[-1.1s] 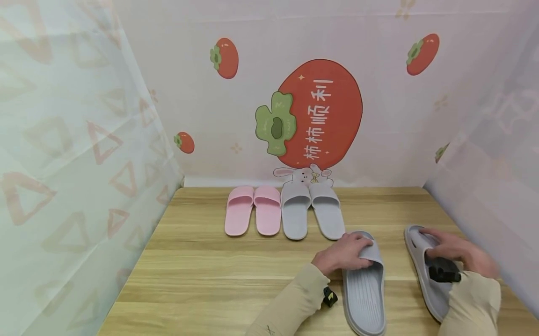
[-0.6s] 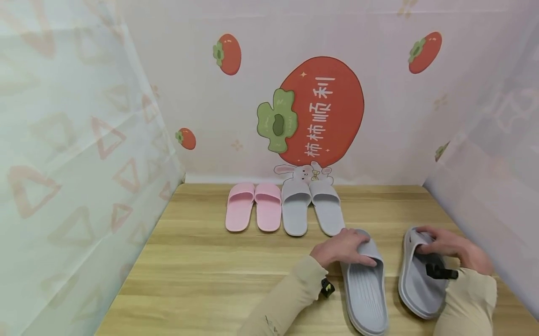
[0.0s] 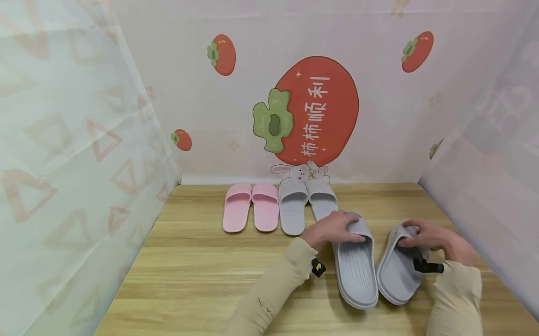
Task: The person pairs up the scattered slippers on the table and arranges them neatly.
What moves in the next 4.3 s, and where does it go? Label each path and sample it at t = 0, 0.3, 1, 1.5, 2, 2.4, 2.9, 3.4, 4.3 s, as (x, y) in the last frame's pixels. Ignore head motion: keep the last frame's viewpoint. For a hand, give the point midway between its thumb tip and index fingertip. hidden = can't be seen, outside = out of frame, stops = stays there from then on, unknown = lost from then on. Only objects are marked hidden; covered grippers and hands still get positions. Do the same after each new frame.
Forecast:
thick-soled gray slipper: (355, 260) (349, 253) (352, 249) (354, 243) (359, 240) (363, 236) (363, 229) (361, 223) (359, 214)
thick-soled gray slipper: (403, 263) (395, 265) (391, 256) (391, 247) (394, 241) (398, 235) (397, 227) (395, 221) (388, 211)
left hand: (364, 231) (358, 224) (362, 221) (363, 216) (366, 213) (367, 209) (367, 203) (365, 199) (362, 191)
right hand: (405, 236) (393, 235) (379, 226) (376, 219) (377, 214) (380, 208) (378, 202) (378, 198) (375, 190)

